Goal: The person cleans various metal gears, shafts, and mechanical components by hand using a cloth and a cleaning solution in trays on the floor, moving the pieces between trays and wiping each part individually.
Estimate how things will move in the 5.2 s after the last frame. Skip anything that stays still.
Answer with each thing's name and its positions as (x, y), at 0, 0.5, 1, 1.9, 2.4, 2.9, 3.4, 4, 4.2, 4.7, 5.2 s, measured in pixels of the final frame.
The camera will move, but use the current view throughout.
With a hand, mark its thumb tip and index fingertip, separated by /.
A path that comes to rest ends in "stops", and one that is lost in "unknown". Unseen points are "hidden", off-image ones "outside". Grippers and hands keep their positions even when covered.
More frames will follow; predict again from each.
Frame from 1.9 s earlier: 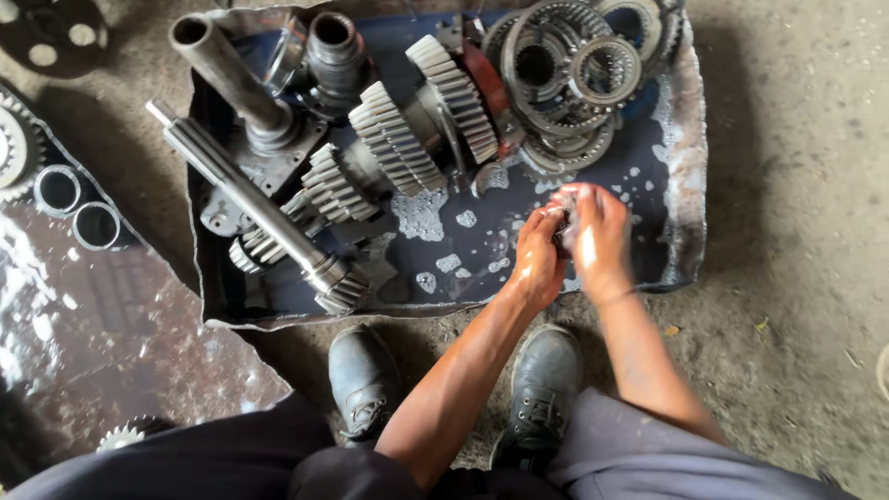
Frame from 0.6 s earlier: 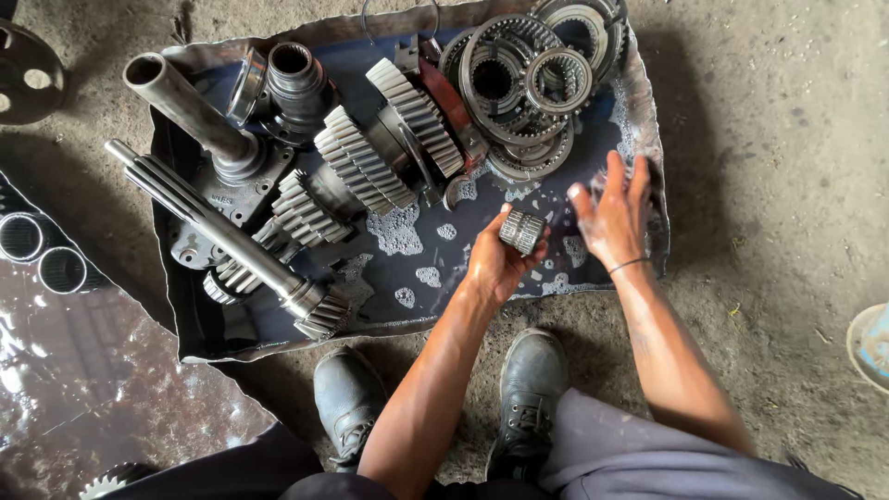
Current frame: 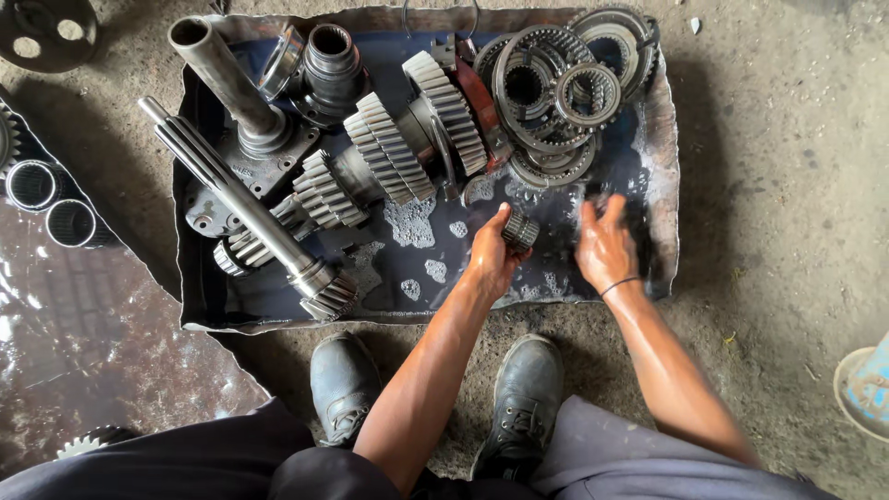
small needle roller bearing: (520, 231) (528, 230) (537, 229) (539, 224) (538, 225) (544, 218) (539, 216) (545, 217) (538, 217) (543, 221) (542, 224)
small wet pinkish cloth: (594, 208) (532, 219) (617, 193) hidden hidden hidden (531, 254) (534, 252) (534, 254) (535, 257) (535, 261)
left hand: (504, 203)/(520, 216) (522, 218)/(538, 221) (512, 192)/(538, 209) (524, 194)/(537, 214) (544, 196)/(538, 204) (545, 182)/(540, 190) (548, 188)/(548, 175) (554, 187)/(555, 178) (544, 185)/(531, 193) (546, 184)/(535, 193) (548, 191)/(541, 185)
right hand: (593, 214)/(604, 198) (525, 222)/(527, 215) (587, 213)/(610, 187) (544, 265)/(539, 234) (546, 244)/(533, 237) (550, 229)/(544, 231) (541, 236)/(537, 236) (543, 238)/(539, 232) (544, 245)/(539, 239) (547, 253)/(543, 240) (545, 242)/(542, 243)

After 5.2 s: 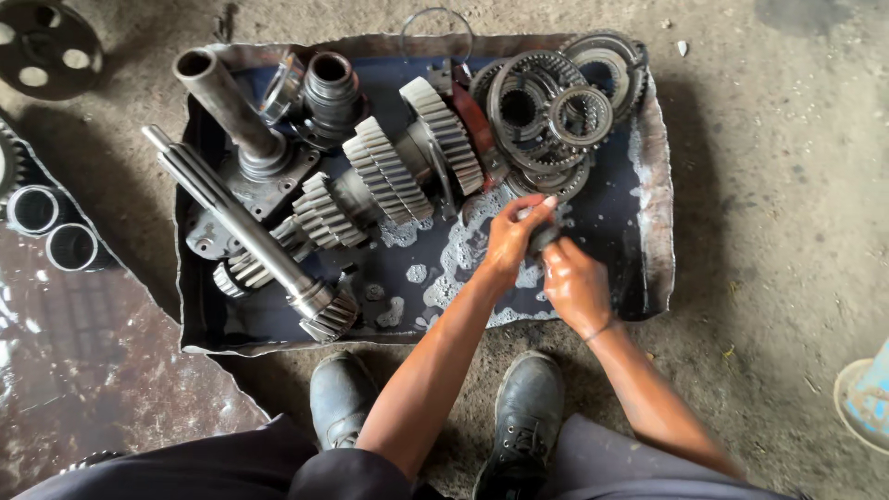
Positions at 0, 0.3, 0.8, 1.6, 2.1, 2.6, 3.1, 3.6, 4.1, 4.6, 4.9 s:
small needle roller bearing: (543, 237) (543, 235) (545, 235) (521, 228) (504, 239) (497, 233) (520, 221) (529, 224) (512, 219) (505, 223) (526, 225)
small wet pinkish cloth: (536, 274) (536, 277) (566, 250) (613, 208) (589, 241) (564, 238) (558, 210) (558, 193) (580, 243) (571, 235) (591, 215)
left hand: (549, 205)/(542, 199) (552, 209)/(544, 197) (550, 200)/(538, 202) (509, 200)/(517, 205) (494, 207)/(500, 213) (495, 207)/(488, 214) (524, 226)/(517, 216) (531, 210)/(529, 230) (498, 194)/(517, 217) (497, 201)/(503, 224) (518, 211)/(520, 222)
right hand: (546, 256)/(543, 256) (538, 255)/(533, 260) (546, 259)/(539, 254) (582, 236)/(610, 205) (575, 240)/(588, 202) (564, 232)/(557, 226) (543, 215)/(533, 194) (547, 182)/(561, 194) (583, 245)/(581, 210) (580, 224)/(566, 217) (591, 213)/(573, 192)

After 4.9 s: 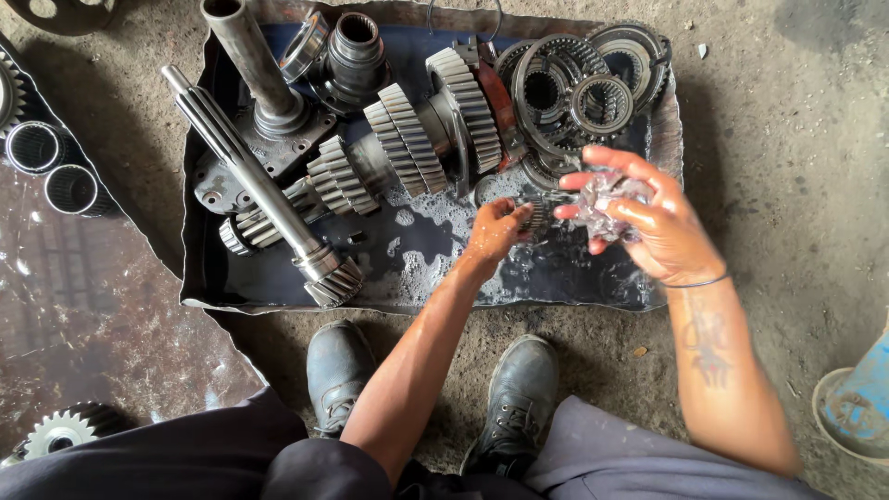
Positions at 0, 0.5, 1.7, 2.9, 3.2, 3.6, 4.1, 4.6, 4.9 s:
small needle roller bearing: (533, 217) (561, 228) (522, 217) (554, 211) (556, 208) (555, 200) (536, 189) (505, 193) (505, 200)
small wet pinkish cloth: (608, 204) (590, 195) (571, 234) (588, 190) (587, 194) (615, 220) (593, 238) (591, 263) (574, 267)
left hand: (527, 202)/(528, 214) (550, 200)/(563, 220) (529, 195)/(509, 208) (554, 219)/(550, 202) (563, 199)/(557, 211) (576, 191)/(542, 185) (538, 211)/(513, 179) (504, 219)/(487, 185) (512, 224)/(502, 165)
right hand: (610, 201)/(592, 181) (582, 192)/(576, 201) (582, 225)/(584, 195) (596, 192)/(575, 198) (590, 196)/(572, 201) (613, 233)/(606, 220) (588, 250)/(586, 242) (588, 279)/(590, 253) (588, 280)/(594, 259)

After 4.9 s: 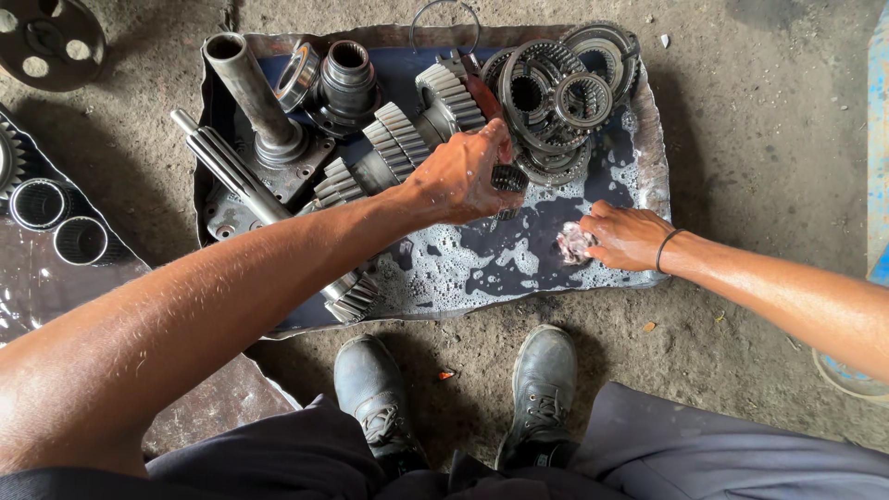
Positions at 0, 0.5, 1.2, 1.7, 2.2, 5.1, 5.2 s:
small needle roller bearing: (508, 181) (514, 179) (521, 180) (592, 153) (593, 200) hidden hidden
left hand: (519, 202)/(501, 149) (526, 201)/(506, 147) (537, 198)/(507, 155) (561, 143)/(536, 148) (511, 131)/(485, 162) outside outside
right hand: (591, 253)/(593, 233) (595, 253)/(600, 234) (540, 228)/(545, 155) (553, 192)/(551, 111) (582, 209)/(580, 169) (593, 226)/(588, 198) (599, 224)/(594, 197)

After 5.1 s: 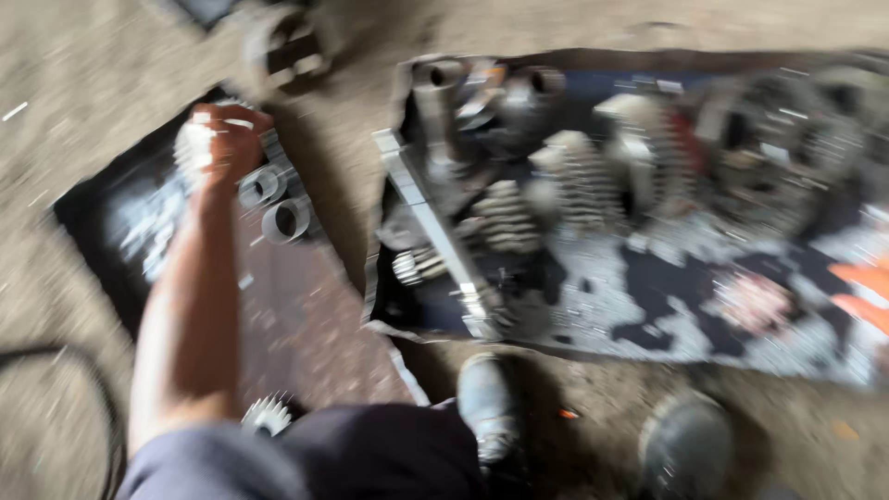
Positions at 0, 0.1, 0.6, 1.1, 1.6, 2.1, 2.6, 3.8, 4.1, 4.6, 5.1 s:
small wet pinkish cloth: (751, 301) (751, 301) (739, 306) (771, 292) (775, 292) (780, 299) (818, 269) (756, 299) (730, 284) (739, 312) (788, 303)
small splined steel ring: (822, 146) (822, 146) (822, 146) (822, 146) (828, 149) (861, 173) (679, 284) (681, 287) (691, 290) (712, 290) (780, 162)
left hand: (251, 125)/(243, 124) (277, 85)/(269, 82) (640, 118)/(641, 100) (770, 191)/(760, 175) (837, 207)/(822, 175) outside/(856, 194) (688, 259)/(683, 288) (690, 262)/(689, 277) (699, 263)/(683, 274) (737, 271)/(714, 272) (794, 207)/(814, 180)
right hand: (822, 318)/(821, 279) (834, 318)/(832, 280) (791, 311)/(807, 273) (796, 324)/(833, 292) (806, 321)/(837, 298) (799, 329)/(845, 299) (810, 295)/(858, 264) (800, 299)/(800, 272) (754, 288)/(760, 264) (762, 328)/(750, 303) (794, 326)/(794, 309)

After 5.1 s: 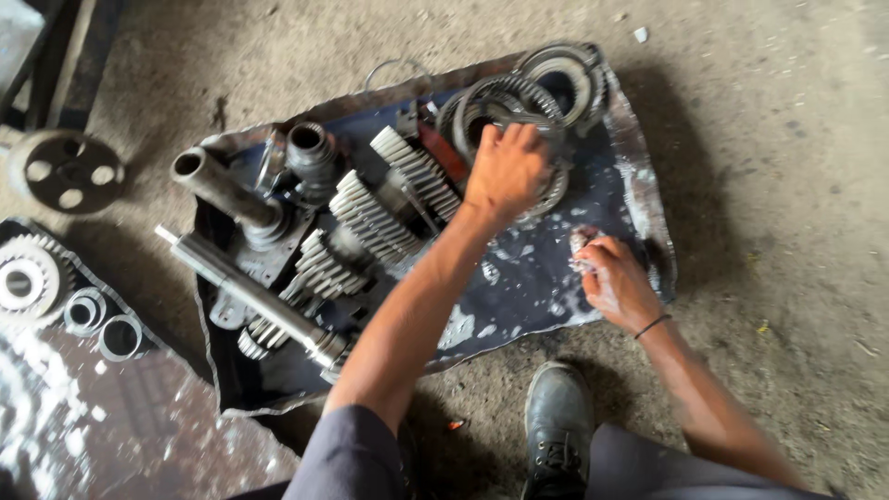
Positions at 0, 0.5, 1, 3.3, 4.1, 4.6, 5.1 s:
small splined steel ring: (528, 139) (509, 132) (489, 135) stops
left hand: (537, 176)/(541, 150) (501, 119)/(491, 112) (452, 101)/(435, 97) (293, 178)/(294, 146) (359, 161)/(369, 124) (335, 123)/(322, 98) (389, 159)/(379, 133)
right hand: (586, 270)/(580, 257) (587, 273)/(583, 256) (589, 274)/(587, 259) outside unknown

